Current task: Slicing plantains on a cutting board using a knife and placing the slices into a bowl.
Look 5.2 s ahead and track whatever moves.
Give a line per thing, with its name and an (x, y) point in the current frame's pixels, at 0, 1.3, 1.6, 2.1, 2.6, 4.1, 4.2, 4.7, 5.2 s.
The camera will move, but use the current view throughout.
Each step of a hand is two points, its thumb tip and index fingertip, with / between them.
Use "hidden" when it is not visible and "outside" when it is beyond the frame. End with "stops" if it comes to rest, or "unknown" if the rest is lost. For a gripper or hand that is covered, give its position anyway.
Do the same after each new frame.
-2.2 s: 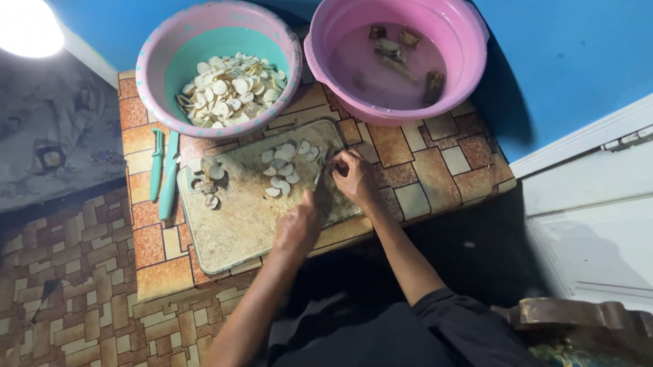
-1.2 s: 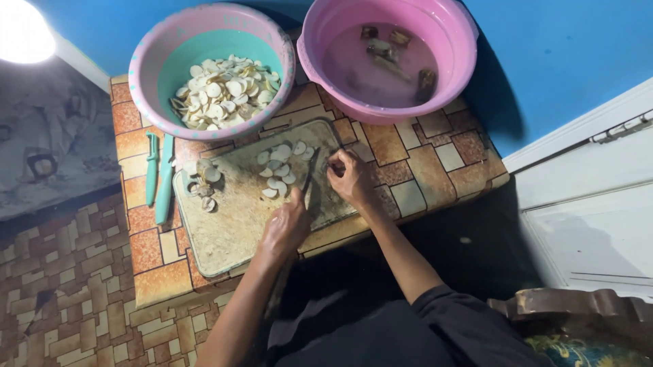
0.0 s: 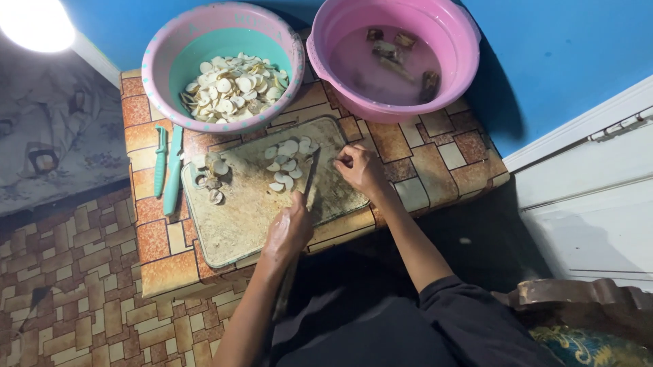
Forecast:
large black knife with wooden handle: (303, 204) (309, 200) (316, 204) (314, 197) (317, 203) (275, 225) (268, 235) (249, 226) (240, 223)
left hand: (307, 224)/(306, 210) (312, 220)/(309, 202) (315, 225)/(315, 214) (316, 218)/(314, 204) (317, 223)/(315, 211) (278, 247)/(263, 213) (272, 259)/(257, 229) (261, 235)/(262, 212) (252, 215)/(253, 200)
right hand: (338, 164)/(338, 160) (335, 165)/(337, 164) (336, 166)/(337, 165) (338, 166)/(339, 164) (337, 167)/(339, 166) (299, 189)/(286, 172) (296, 172)/(288, 163) (269, 200)/(263, 159) (264, 179)/(264, 160)

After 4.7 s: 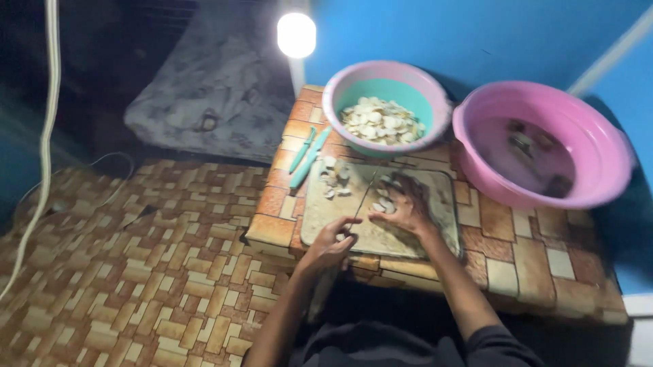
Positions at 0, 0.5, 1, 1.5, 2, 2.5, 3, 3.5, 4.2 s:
large black knife with wooden handle: (349, 226) (341, 221) stops
large handful of plantain slices: (387, 196) (390, 200) (394, 191) (426, 107) (386, 107) hidden hidden hidden hidden
small handful of plantain slices: hidden hidden hidden (415, 210) (415, 210) (415, 215) (416, 212) (424, 111) hidden
left hand: (354, 238)/(364, 221) (354, 220)/(359, 209) stops
right hand: (369, 217)/(380, 183) (376, 197)/(381, 184) (383, 190)/(393, 191) (425, 101)/(426, 106) (392, 92)/(392, 104) (398, 228)/(419, 210) (402, 222)/(407, 213) (408, 109)/(416, 105) (403, 209)/(405, 201)

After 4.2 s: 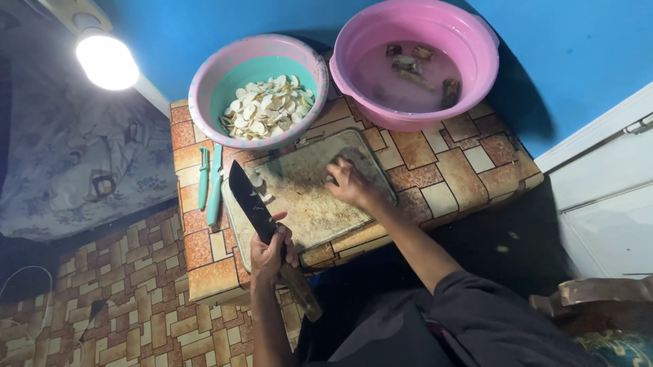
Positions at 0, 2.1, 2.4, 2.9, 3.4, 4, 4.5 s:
large black knife with wooden handle: (268, 234) (273, 227) (277, 216) (306, 237) (320, 219) (323, 224) (326, 210)
long plantain piece: (414, 80) (407, 48) (399, 54) (345, 167) stops
left hand: (282, 227)/(285, 213) (286, 218)/(289, 205) (284, 197)/(287, 190) (309, 229)/(309, 227) (322, 231)/(323, 221) (338, 243)/(324, 230) (330, 226)/(327, 215)
right hand: (329, 186)/(327, 177) (411, 59)/(412, 48) (396, 48)/(399, 65) (341, 173)/(345, 167) stops

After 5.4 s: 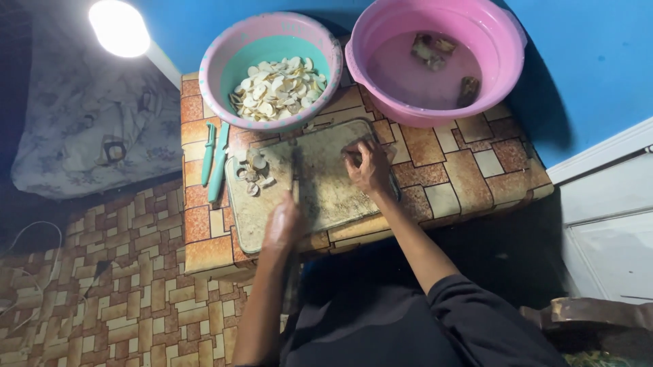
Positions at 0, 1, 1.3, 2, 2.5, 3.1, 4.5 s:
large black knife with wooden handle: (295, 209) (324, 204) (325, 206) (332, 197) (326, 201) (331, 191) (329, 202)
left hand: (299, 219)/(293, 208) (327, 220)/(325, 208) (330, 223)/(327, 212) (336, 204)/(332, 189) (326, 215)/(328, 204) (340, 203)/(334, 191) (331, 220)/(330, 208)

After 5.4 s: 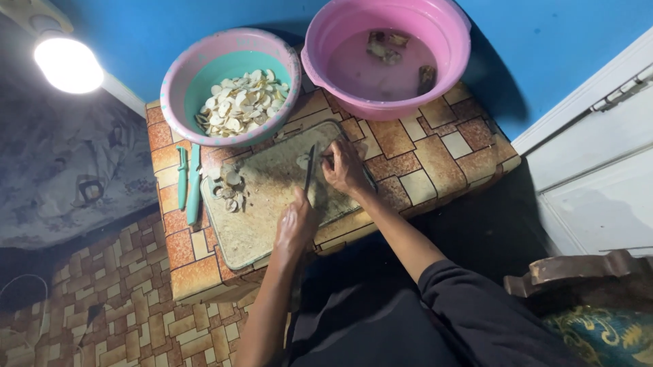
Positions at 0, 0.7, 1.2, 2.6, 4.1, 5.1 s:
large black knife with wooden handle: (303, 206) (313, 196) (309, 207) (314, 202) (307, 205) (303, 200)
left hand: (317, 215)/(309, 203) (319, 209)/(311, 195) (310, 223)/(311, 214) (321, 216)/(315, 204) (319, 210)/(308, 196) (305, 208)/(304, 187)

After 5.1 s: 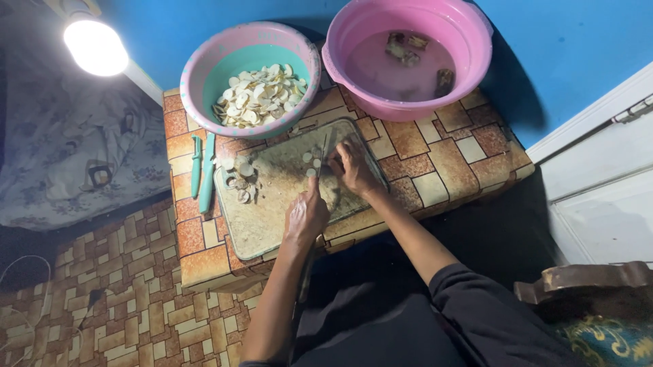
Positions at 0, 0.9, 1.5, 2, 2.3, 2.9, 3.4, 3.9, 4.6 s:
large black knife with wooden handle: (315, 196) (314, 209) (321, 197) (316, 209) (321, 203) (319, 209) (318, 198) (320, 208) (315, 200)
left hand: (317, 203)/(317, 183) (320, 226)/(319, 213) (325, 206)/(318, 185) (324, 226)/(321, 212) (331, 220)/(321, 200) (326, 231)/(321, 215) (329, 211)/(322, 195) (333, 225)/(321, 212) (325, 211)/(318, 196)

